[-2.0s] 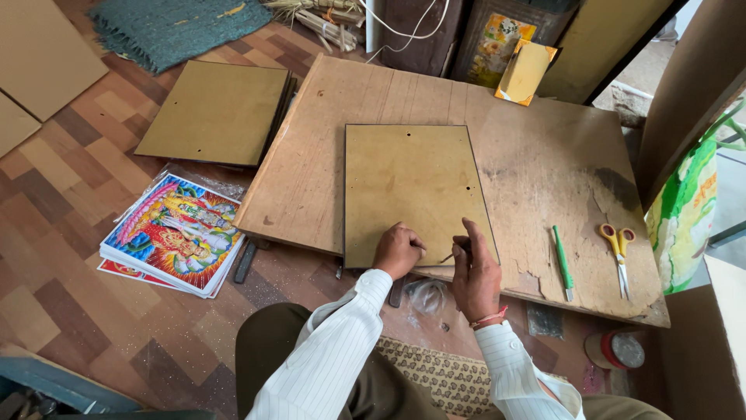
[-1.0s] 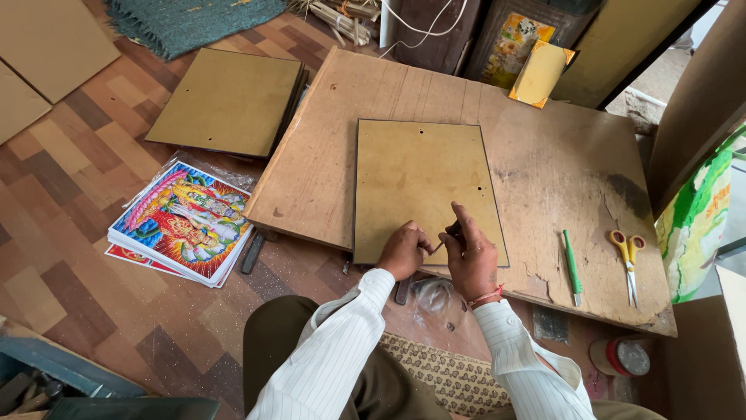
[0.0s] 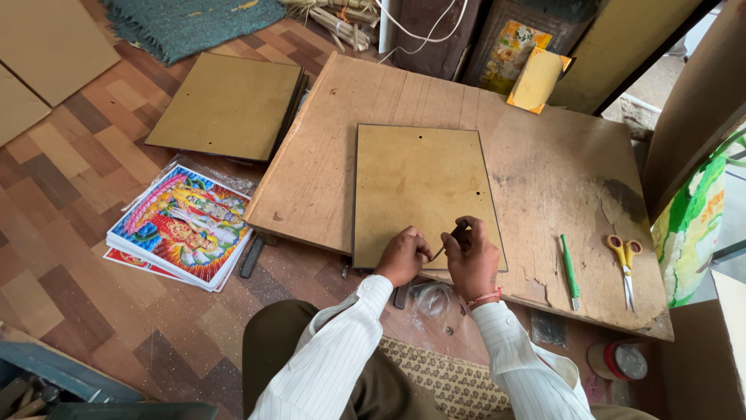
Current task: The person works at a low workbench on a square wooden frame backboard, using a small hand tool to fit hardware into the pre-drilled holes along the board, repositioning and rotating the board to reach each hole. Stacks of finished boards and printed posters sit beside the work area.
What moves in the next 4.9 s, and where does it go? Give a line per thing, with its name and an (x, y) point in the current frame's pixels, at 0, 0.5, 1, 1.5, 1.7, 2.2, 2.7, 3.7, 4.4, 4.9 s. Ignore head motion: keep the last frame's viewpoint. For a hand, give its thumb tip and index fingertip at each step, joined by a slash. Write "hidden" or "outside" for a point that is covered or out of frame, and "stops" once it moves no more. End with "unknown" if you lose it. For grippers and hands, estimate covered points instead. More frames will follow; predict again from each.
small black-handled screwdriver: (453, 237) (466, 247) (459, 245) (450, 240) (451, 240) (453, 240) (450, 236) (456, 242) (450, 228) (449, 227)
left hand: (422, 257)/(428, 257) (430, 254)/(428, 252) (428, 254)/(428, 251) (424, 256)/(428, 254) (425, 256)/(428, 255) (422, 258)/(426, 254) (423, 257)/(426, 254) (426, 258)/(428, 255) (439, 250)/(438, 243) (438, 252)/(436, 245)
right hand: (445, 235)/(460, 221) (462, 248)/(476, 224) (455, 247)/(469, 219) (452, 242)/(457, 213) (455, 245)/(458, 215) (453, 241)/(459, 218) (441, 236)/(458, 215) (444, 240)/(462, 230) (449, 234)/(451, 198) (436, 231)/(446, 211)

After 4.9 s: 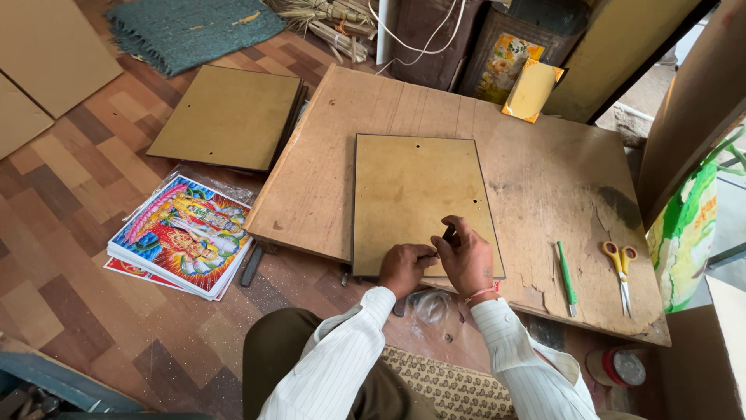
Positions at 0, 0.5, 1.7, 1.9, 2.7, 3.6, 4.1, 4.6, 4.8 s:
right hand: (434, 239)/(445, 220) (444, 235)/(454, 227) (434, 236)/(448, 227) (442, 239)/(446, 226) (438, 234)/(447, 223) (440, 237)/(448, 233) (438, 238)/(447, 234) (443, 239)/(447, 231) (437, 238)/(451, 237)

